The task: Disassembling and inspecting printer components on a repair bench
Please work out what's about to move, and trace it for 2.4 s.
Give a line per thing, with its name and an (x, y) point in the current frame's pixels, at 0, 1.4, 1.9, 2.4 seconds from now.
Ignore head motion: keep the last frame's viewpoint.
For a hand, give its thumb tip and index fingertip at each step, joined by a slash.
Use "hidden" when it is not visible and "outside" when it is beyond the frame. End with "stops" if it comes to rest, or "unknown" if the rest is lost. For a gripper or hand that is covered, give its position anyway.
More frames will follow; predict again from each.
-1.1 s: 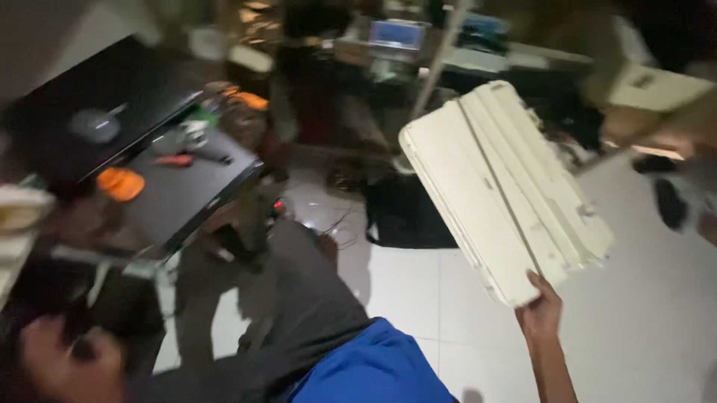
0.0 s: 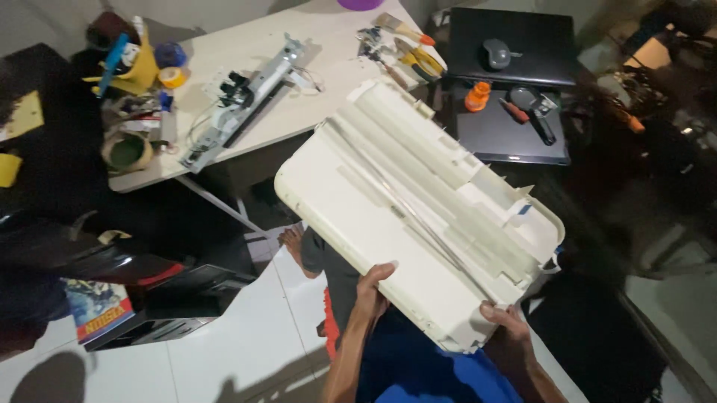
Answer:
cream plastic printer scanner housing: (417, 215) (327, 168) (304, 173) (274, 175)
left hand: (390, 269)/(392, 269) (280, 226)/(281, 214) (259, 245)/(265, 245) (237, 229)/(243, 228)

